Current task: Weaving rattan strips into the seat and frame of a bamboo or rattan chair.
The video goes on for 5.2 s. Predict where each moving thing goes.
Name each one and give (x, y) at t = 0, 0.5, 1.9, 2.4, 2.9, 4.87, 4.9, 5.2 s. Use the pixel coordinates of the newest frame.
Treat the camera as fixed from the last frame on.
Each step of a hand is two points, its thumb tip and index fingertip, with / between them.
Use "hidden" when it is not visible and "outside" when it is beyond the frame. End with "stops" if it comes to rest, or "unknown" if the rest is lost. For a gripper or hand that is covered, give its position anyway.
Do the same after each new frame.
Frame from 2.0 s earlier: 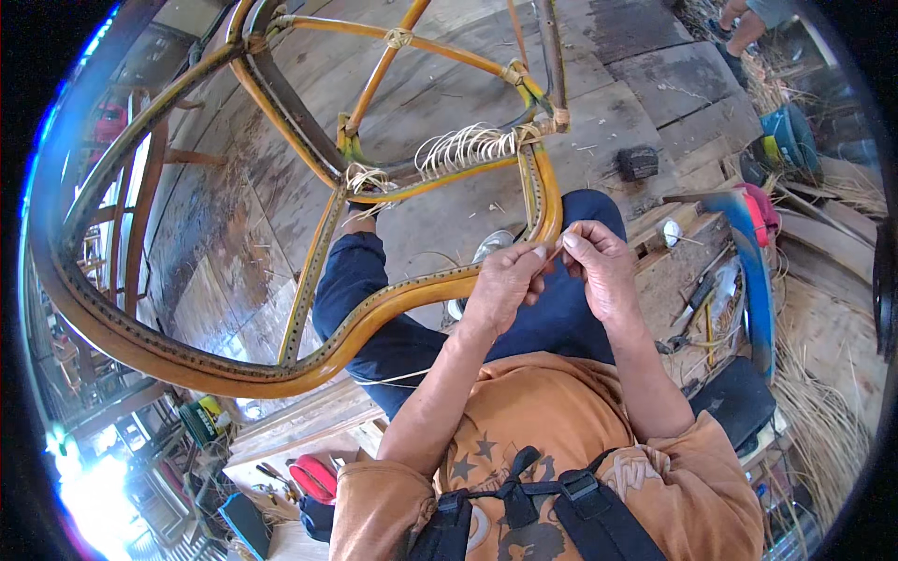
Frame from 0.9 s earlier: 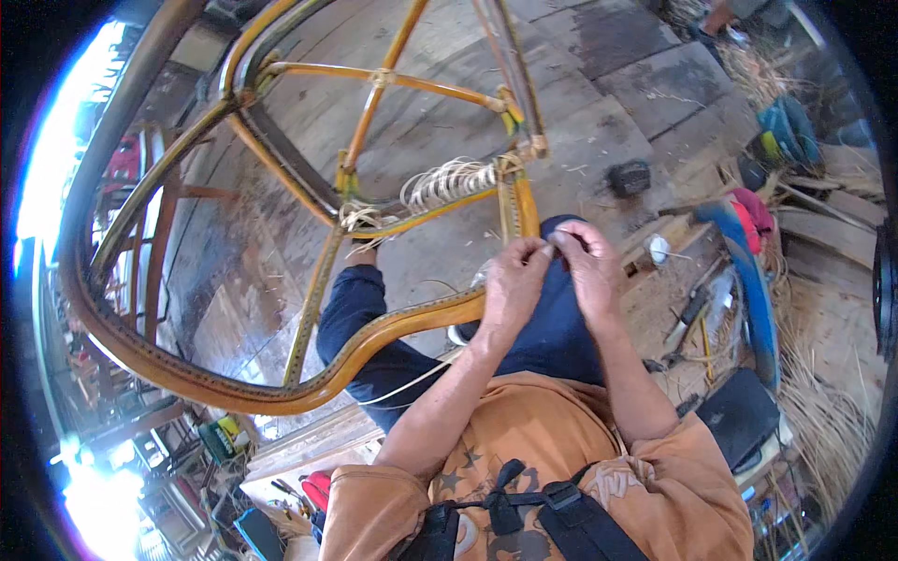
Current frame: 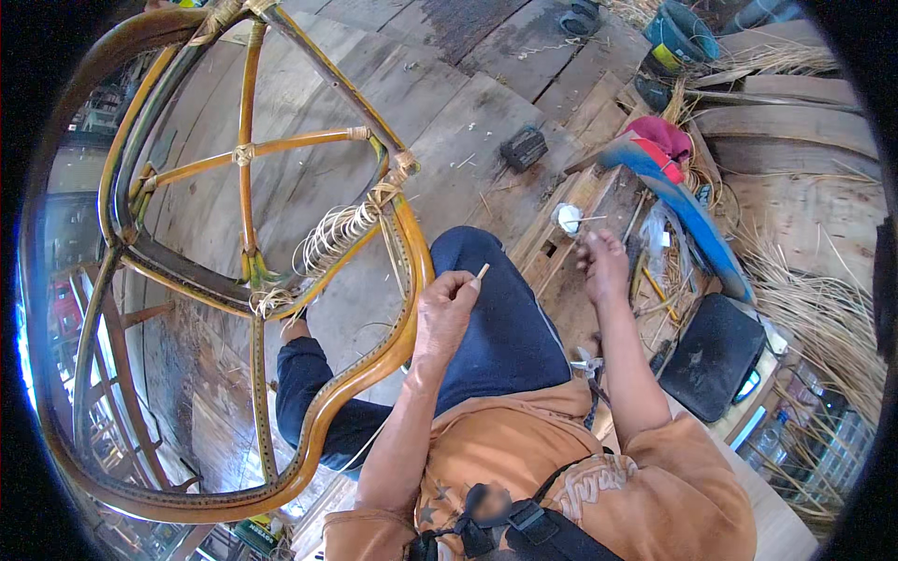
long rattan strip: (368, 443) (348, 456) (361, 446) (362, 445) (360, 449) (315, 447) stops
thin glue applicator stick: (591, 219) (585, 225) (534, 218) (535, 220) (533, 221) (586, 215) stops
left hand: (475, 281)/(476, 283) (510, 233)/(511, 239) (506, 231)/(508, 240) (505, 230)/(508, 237) (504, 232)/(506, 237) (301, 284)/(301, 286) stops
right hand: (589, 233)/(589, 230) (597, 217)/(591, 220) (560, 222)/(556, 218) (558, 224)/(555, 219) (555, 227)/(553, 222) (615, 241)/(618, 228) (616, 241)/(619, 228) (623, 250)/(625, 238)

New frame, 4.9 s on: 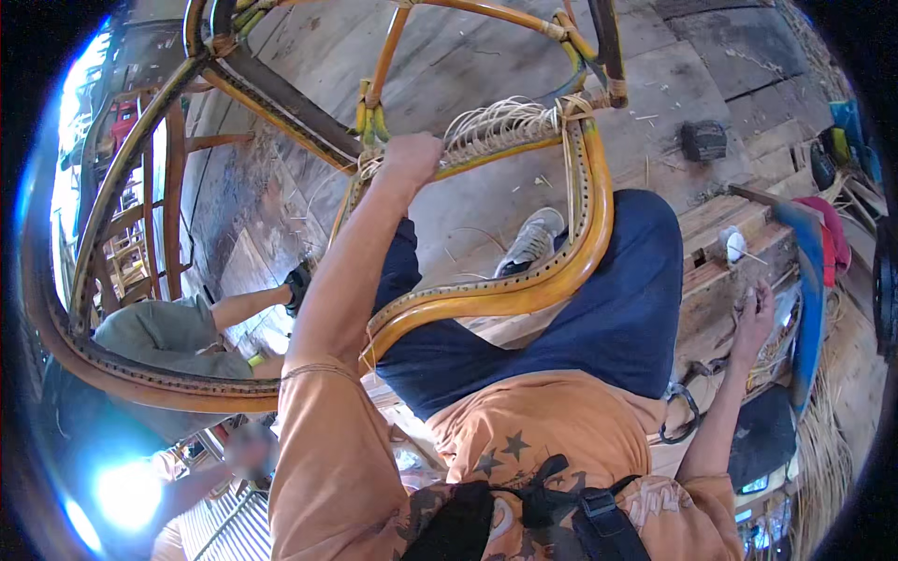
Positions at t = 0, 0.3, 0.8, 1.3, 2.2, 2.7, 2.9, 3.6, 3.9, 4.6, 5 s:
long rattan strip: (369, 341) (366, 340) (369, 341) (371, 337) (365, 327) (329, 229) (356, 212) (339, 219) (342, 225) (387, 298) (412, 337)
left hand: (429, 159)/(426, 160) (425, 158)/(420, 160) (426, 160)/(421, 162) (425, 160)/(424, 161) (430, 156)/(428, 158) (413, 161)/(408, 160) (426, 157)/(419, 154) (424, 153)/(416, 153) (416, 160)/(419, 161) (455, 173)/(453, 178) (460, 173)/(460, 176)
right hand: (752, 292)/(758, 281) (750, 302)/(756, 292) (748, 300)/(750, 293) (746, 301)/(748, 292) (746, 301)/(749, 293) (773, 336)/(776, 328) (762, 370)/(767, 363) (745, 363)/(750, 355) (745, 367)/(751, 360) (739, 362)/(741, 356) (619, 184)/(617, 186)

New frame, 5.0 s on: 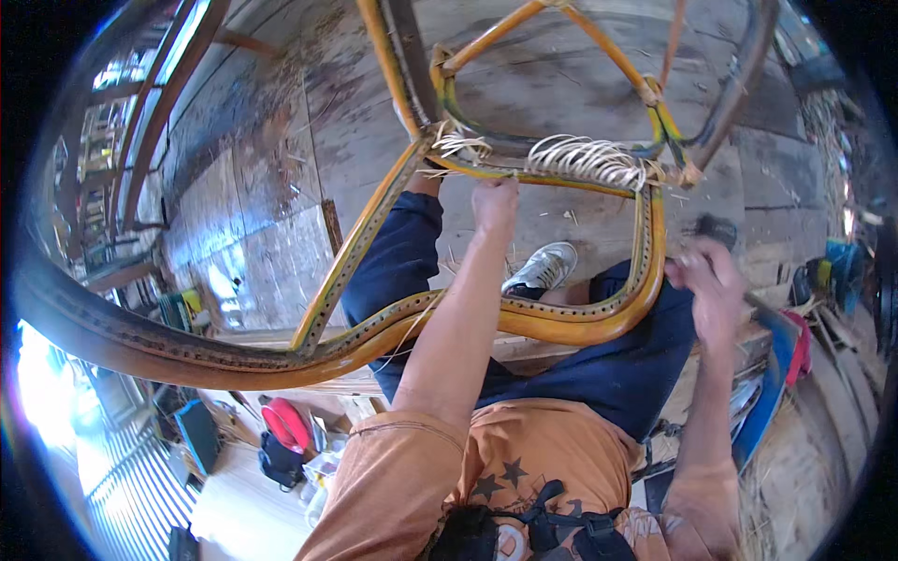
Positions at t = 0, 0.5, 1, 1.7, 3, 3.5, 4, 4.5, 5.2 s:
long rattan strip: (410, 331) (442, 329) (446, 324) (440, 324) (522, 272) stops
short rattan peg: hidden hidden hidden hidden (663, 314) (672, 367) (674, 362) (671, 369) (670, 375)
left hand: (515, 180)/(512, 183) (523, 181)/(525, 184) (524, 179)/(524, 184) (521, 180)/(521, 182) (607, 260)/(605, 245) (674, 373)/(679, 367) (671, 365)/(667, 361) (668, 371)/(666, 366) (669, 376)/(666, 373)
right hand: (687, 258)/(683, 258) (525, 152)/(528, 150) (528, 156)/(528, 153) (532, 159)/(530, 158) (675, 328)/(663, 320) (676, 380)/(662, 369) (667, 441)/(663, 443) (656, 446)/(655, 444) (675, 444)/(680, 441)

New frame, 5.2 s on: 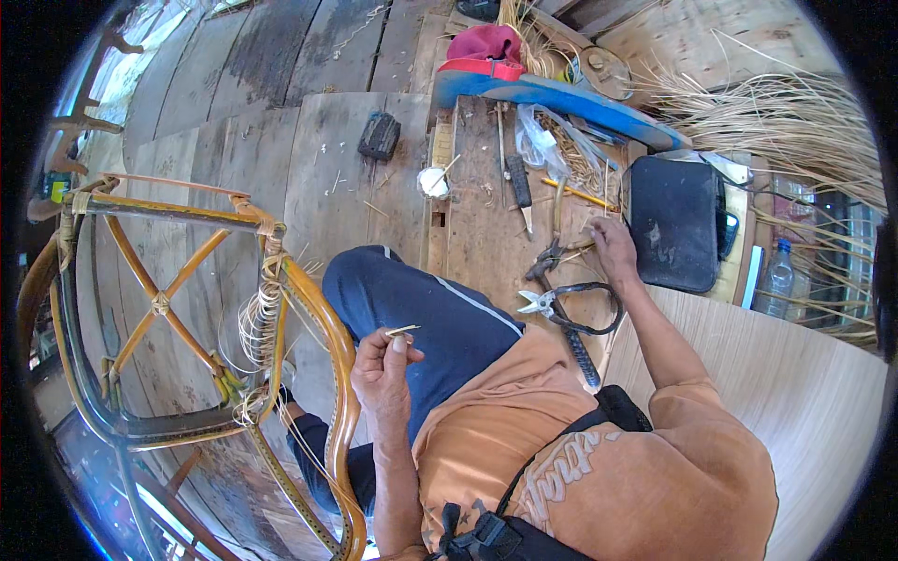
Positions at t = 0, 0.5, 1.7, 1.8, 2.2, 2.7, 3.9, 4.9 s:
short rattan peg: (401, 331) (405, 331) (408, 327) (424, 314) (491, 279) (494, 270) (485, 273) (486, 273)
thin rattan offcut: (586, 241) (621, 191) (600, 188) (600, 188) (577, 223) hidden hidden hidden
left hand: (397, 338)/(400, 334) (402, 340)/(405, 336) (403, 336)/(405, 330) (416, 323)/(420, 317) (486, 281)/(492, 279) (489, 272)/(493, 262) (479, 281)/(482, 274) (478, 280)/(481, 271)
right hand: (595, 233)/(595, 225) (616, 211)/(614, 209) (611, 200)/(610, 204) (610, 205)/(611, 204) (588, 224)/(588, 216) (519, 266)/(516, 259) (588, 177)/(587, 170) (593, 180)/(596, 175)

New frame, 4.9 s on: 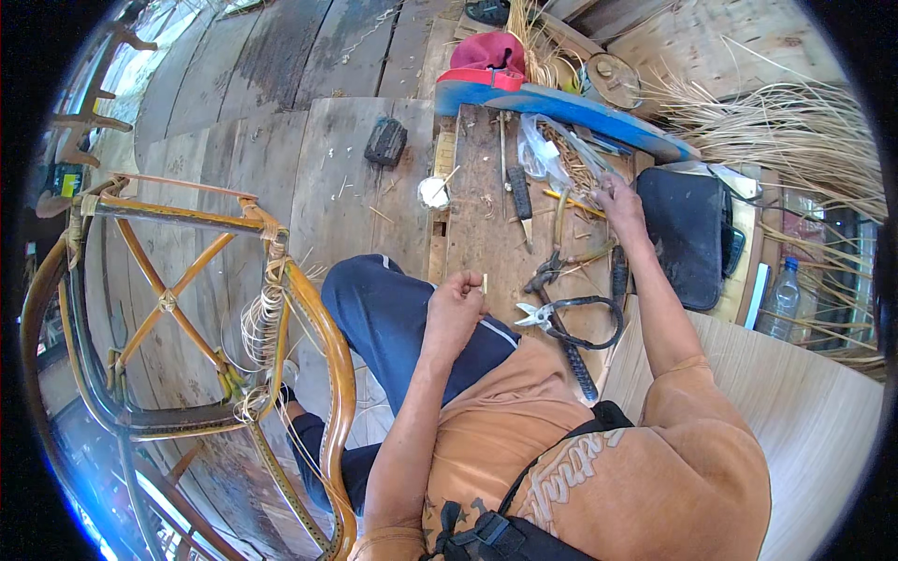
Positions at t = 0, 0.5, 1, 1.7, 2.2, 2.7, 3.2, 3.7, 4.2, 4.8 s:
long rattan strip: (297, 435) (297, 435) (297, 435) (297, 435) (297, 435) (297, 435) (297, 435) (297, 435) (293, 429) (316, 384)
left hand: (477, 290)/(480, 281) (476, 290)/(480, 282) (477, 290)/(482, 282) (477, 292)/(481, 283) (481, 290)/(486, 282) (524, 277)/(524, 255) (479, 297)/(478, 284) (422, 342)/(429, 325) (274, 389)/(288, 392) (286, 363)/(292, 363)
right hand: (600, 191)/(603, 185) (587, 172)/(587, 166) (596, 173)/(595, 164) (596, 184)/(597, 179) (591, 167)/(590, 158) (572, 145)/(566, 138) (573, 152)/(575, 146) (537, 157)/(529, 151) (241, 376)/(240, 372) (273, 350)/(273, 347)

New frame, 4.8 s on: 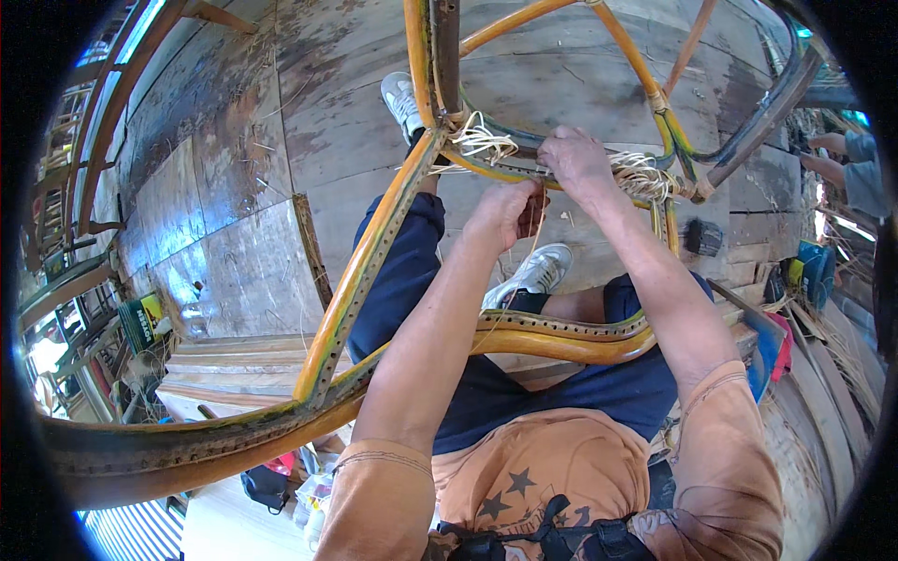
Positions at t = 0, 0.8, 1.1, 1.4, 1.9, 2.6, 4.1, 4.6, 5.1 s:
long rattan strip: (535, 241) (524, 250) (521, 255) (523, 242) (477, 218) (471, 245) (528, 252) (521, 257) (584, 156)
black-handled scissors: (640, 452) (640, 452) (640, 452) (640, 452) (640, 452) (631, 449) (541, 375) (514, 376) (609, 393)
left hand: (540, 185)/(542, 194) (540, 189)/(544, 194) (537, 190)/(543, 198) (540, 187)/(542, 198) (485, 159)/(497, 169) (495, 174)/(509, 207) (481, 365)/(487, 370) (481, 363)/(489, 370) (455, 418)/(457, 408)
right hand: (547, 159)/(548, 157) (549, 165)/(543, 163) (549, 169)/(545, 168) (568, 152)/(564, 140) (715, 389)/(718, 382) (628, 442)/(633, 440) (546, 391)/(558, 377) (521, 380)/(550, 386) (611, 387)/(615, 387)

